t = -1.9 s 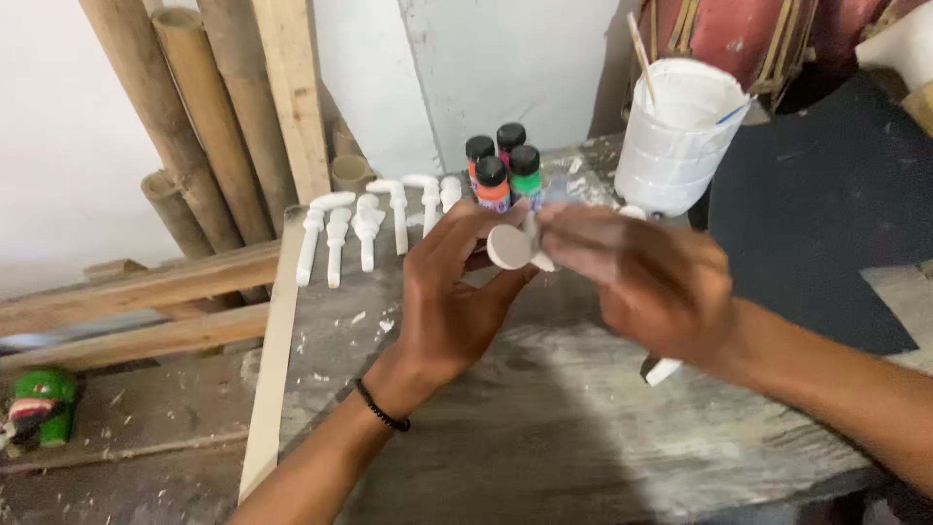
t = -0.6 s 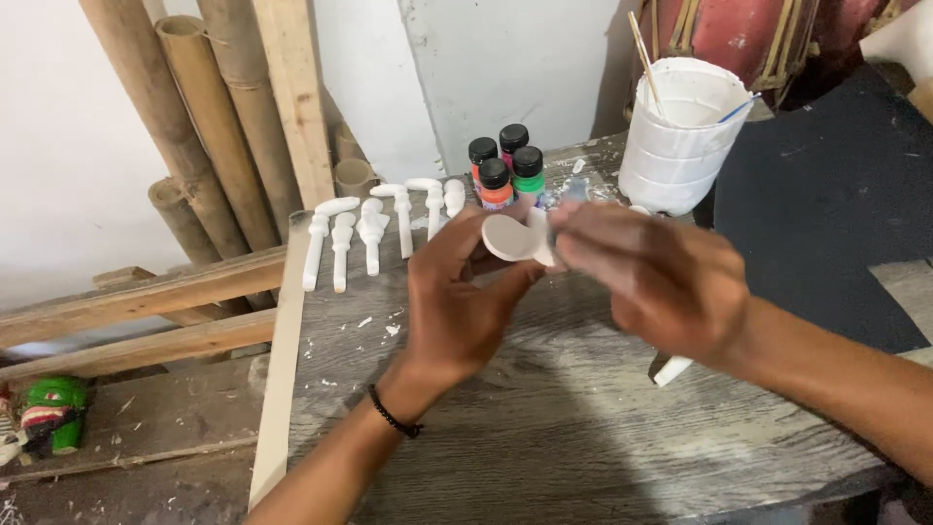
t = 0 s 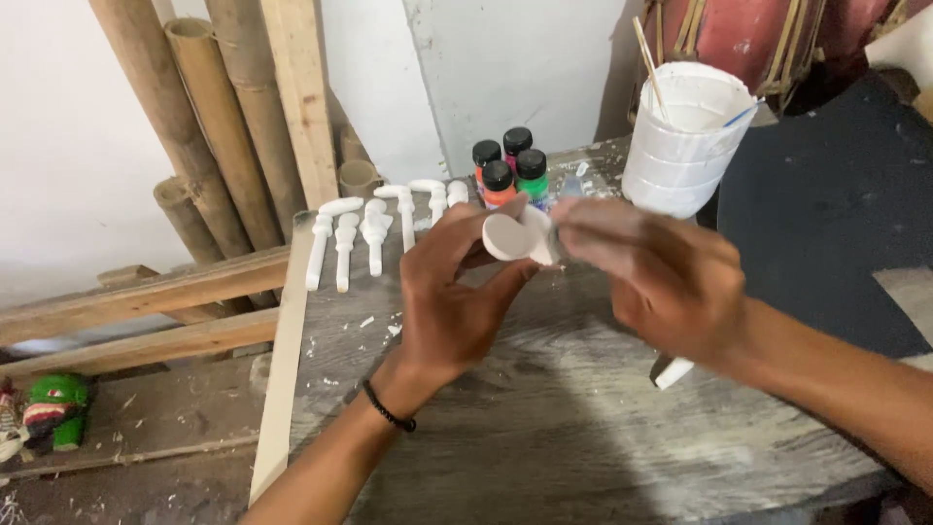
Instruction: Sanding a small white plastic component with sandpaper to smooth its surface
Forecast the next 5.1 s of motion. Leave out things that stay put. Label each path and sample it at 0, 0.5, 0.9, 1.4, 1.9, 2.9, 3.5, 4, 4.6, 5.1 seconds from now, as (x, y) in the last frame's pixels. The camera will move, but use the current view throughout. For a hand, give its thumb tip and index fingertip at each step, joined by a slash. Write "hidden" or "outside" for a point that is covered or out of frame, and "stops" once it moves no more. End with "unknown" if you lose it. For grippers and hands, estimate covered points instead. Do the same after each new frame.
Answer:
small folded gray sandpaper: (567, 198) (572, 197) (564, 205) (565, 202) (572, 196) (567, 206) (557, 204) (564, 200) (552, 210) (560, 196)
left hand: (547, 262)/(519, 209) (539, 253)/(523, 210) (538, 259)/(522, 217) (532, 253)/(519, 213) (536, 254)/(506, 213) (538, 260)/(506, 230) (546, 268)/(518, 221) (544, 265)/(507, 215) (538, 260)/(516, 218) (535, 251)/(510, 221)
right hand: (595, 237)/(573, 238) (594, 233)/(570, 236) (591, 246)/(561, 242) (597, 258)/(553, 252) (567, 252)/(553, 243) (592, 263)/(558, 258) (597, 239)/(565, 242) (588, 244)/(573, 236) (594, 280)/(549, 261) (599, 235)/(566, 230)

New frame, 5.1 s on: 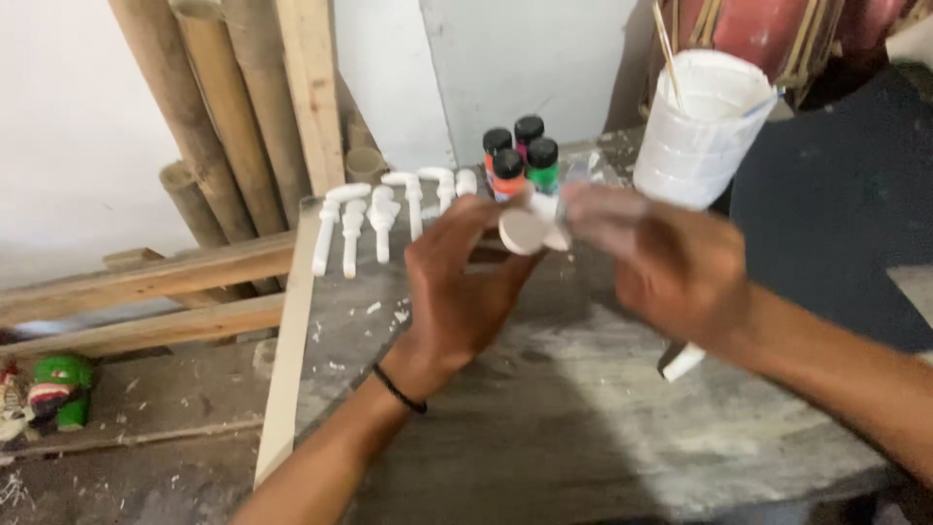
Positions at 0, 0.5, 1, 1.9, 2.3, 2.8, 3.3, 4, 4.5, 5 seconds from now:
white carved component with oval head: (536, 226) (532, 213) (532, 186) (514, 200) (533, 208) (548, 205) (548, 204) (553, 206) (555, 207) (565, 212)
small folded gray sandpaper: (574, 179) (582, 166) (577, 192) (550, 215) (578, 213) (581, 208) (591, 203) (587, 182) (595, 165) (601, 156)
left hand: (547, 236)/(522, 205) (541, 239)/(509, 193) (537, 218)/(525, 165) (510, 196)/(539, 173) (522, 202)/(554, 179) (546, 221)/(549, 168) (564, 232)/(547, 178) (547, 221)/(551, 182) (565, 231)/(572, 185) (566, 232)/(569, 182)
right hand: (613, 220)/(580, 214) (603, 215)/(585, 204) (586, 220)/(576, 210) (577, 233)/(553, 226) (608, 222)/(597, 209) (612, 215)/(595, 196) (605, 208)/(598, 156) (583, 228)/(573, 211) (585, 219)/(581, 197) (632, 191)/(588, 193)

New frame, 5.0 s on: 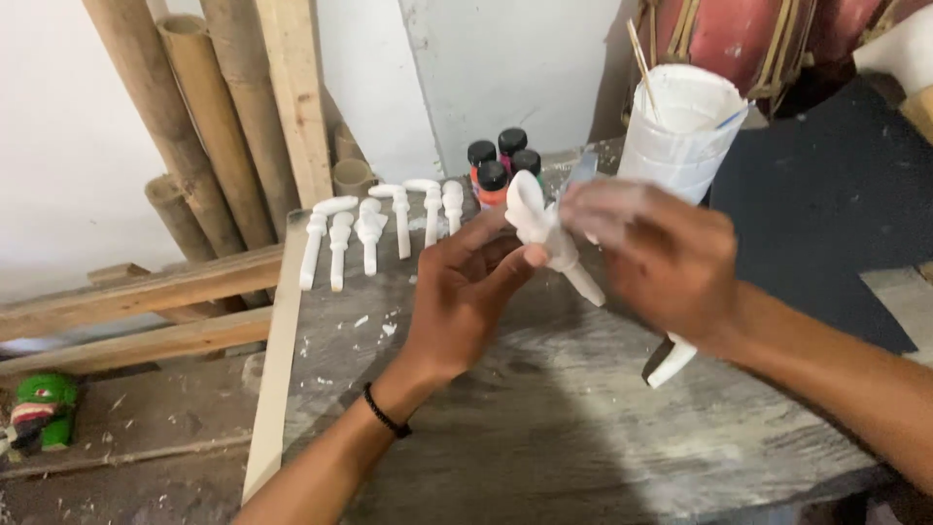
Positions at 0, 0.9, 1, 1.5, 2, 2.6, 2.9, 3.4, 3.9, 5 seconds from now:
white carved component with oval head: (545, 233) (532, 218) (539, 229) (546, 231) (544, 232) (538, 225) (528, 219) (527, 222) (532, 221) (535, 221)
small folded gray sandpaper: (579, 178) (563, 202) (571, 186) (583, 174) (585, 176) (586, 180) (578, 195) (575, 196) (579, 193) (582, 182)
left hand: (546, 254)/(549, 203) (539, 253)/(549, 195) (541, 251)/(551, 211) (540, 249)/(552, 198) (535, 246)/(547, 195) (530, 247)/(546, 189) (533, 248)/(556, 211) (529, 245)/(544, 194) (531, 245)/(539, 185) (532, 241)/(537, 177)
right hand: (611, 211)/(567, 215) (560, 273)/(546, 263) (571, 236)/(559, 235) (581, 212)/(566, 215) (577, 216)/(565, 218) (560, 250)/(559, 232) (551, 267)/(543, 249) (546, 267)/(539, 253) (550, 259)/(543, 250) (575, 257)/(549, 240)

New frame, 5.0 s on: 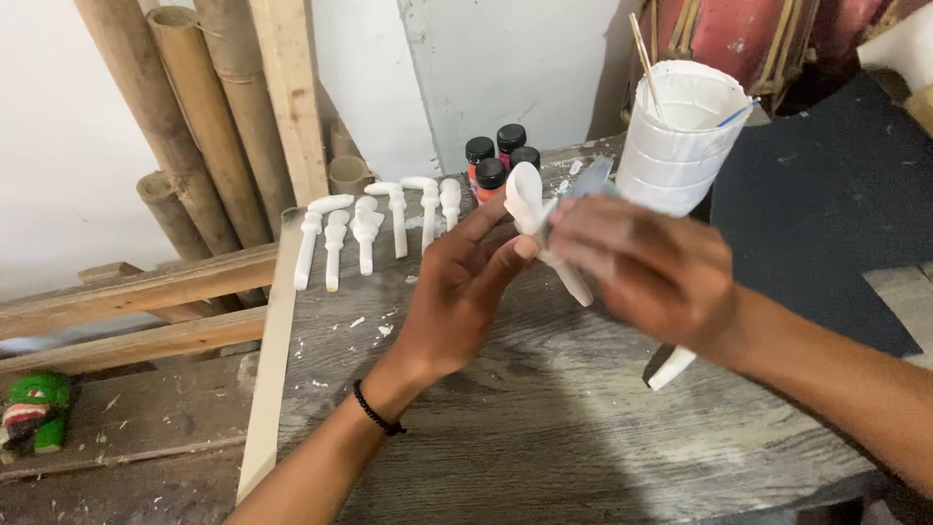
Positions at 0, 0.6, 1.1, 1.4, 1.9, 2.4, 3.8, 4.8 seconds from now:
small folded gray sandpaper: (586, 184) (588, 183) (588, 181) (585, 183) (583, 179) (583, 180) (588, 195) (567, 213)
left hand: (533, 244)/(538, 178) (533, 244)/(539, 181) (528, 245)/(538, 192) (532, 244)/(545, 196) (528, 244)/(534, 187) (530, 245)/(541, 193) (515, 237)/(525, 176) (496, 224)/(510, 167)
right hand: (577, 261)/(551, 243) (572, 242)/(563, 234) (568, 229)/(566, 227) (574, 246)/(559, 241) (583, 233)/(568, 230) (573, 239)/(561, 235) (557, 272)/(558, 262) (610, 219)/(569, 221)

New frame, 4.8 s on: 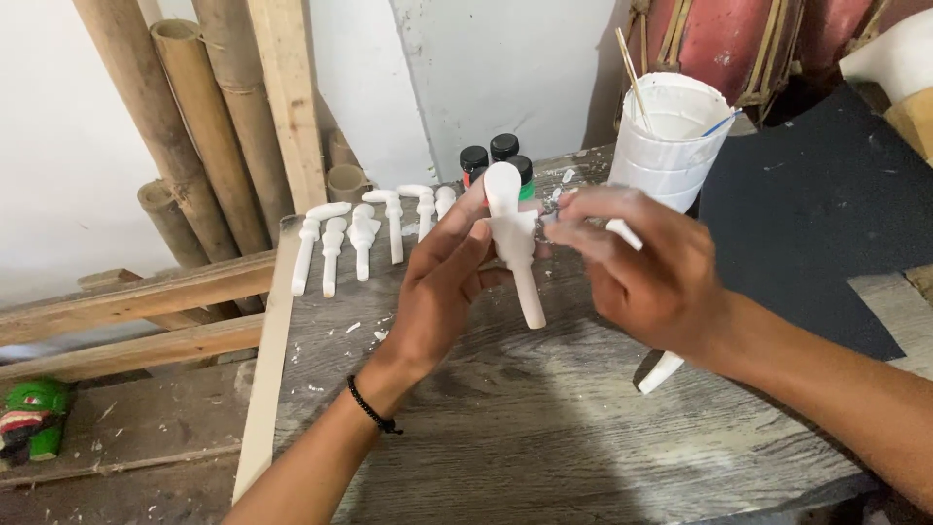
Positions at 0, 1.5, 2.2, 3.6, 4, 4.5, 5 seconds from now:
white carved component with oval head: (513, 236) (512, 219) (519, 235) (526, 241) (541, 257) (533, 256) (533, 253)
small folded gray sandpaper: (551, 219) (542, 215) (546, 226) (574, 238) (600, 248) (602, 259) (604, 256)
left hand: (484, 230)/(498, 175) (515, 247)/(521, 210) (532, 266)/(538, 219) (554, 282)/(546, 238) (566, 288)/(540, 281) (556, 280)/(513, 295) (559, 277)/(555, 264)
right hand: (592, 224)/(553, 226) (565, 238)/(534, 235) (583, 239)/(546, 247) (550, 251)/(566, 221) (563, 243)/(587, 242) (555, 253)/(584, 255) (554, 251)/(582, 248)

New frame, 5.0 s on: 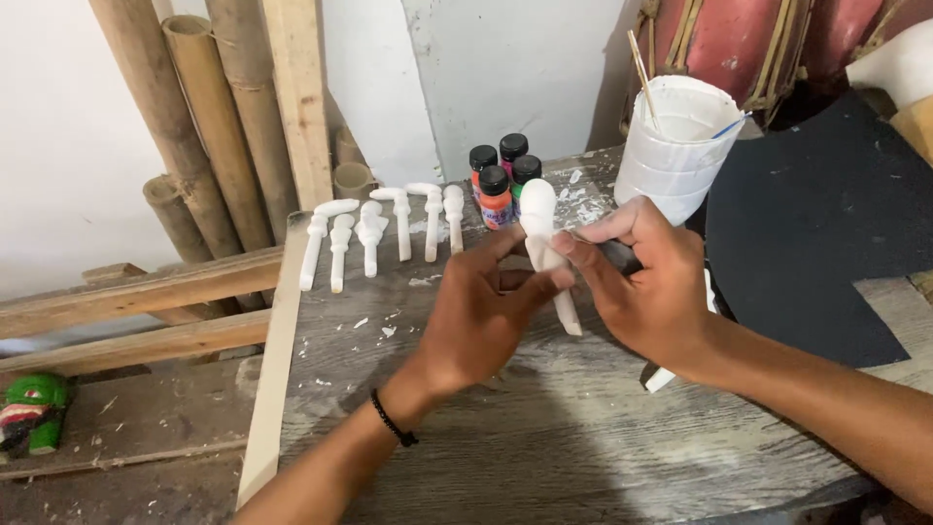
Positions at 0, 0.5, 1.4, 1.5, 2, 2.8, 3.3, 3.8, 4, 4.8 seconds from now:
left hand: (570, 273)/(565, 260) (568, 276)/(568, 257) (564, 279)/(567, 268) (559, 274)/(573, 254) (561, 276)/(571, 248) (568, 272)/(554, 276) (574, 281)/(569, 266) (579, 288)/(579, 268) (564, 272)/(566, 250) (567, 269)/(568, 254)

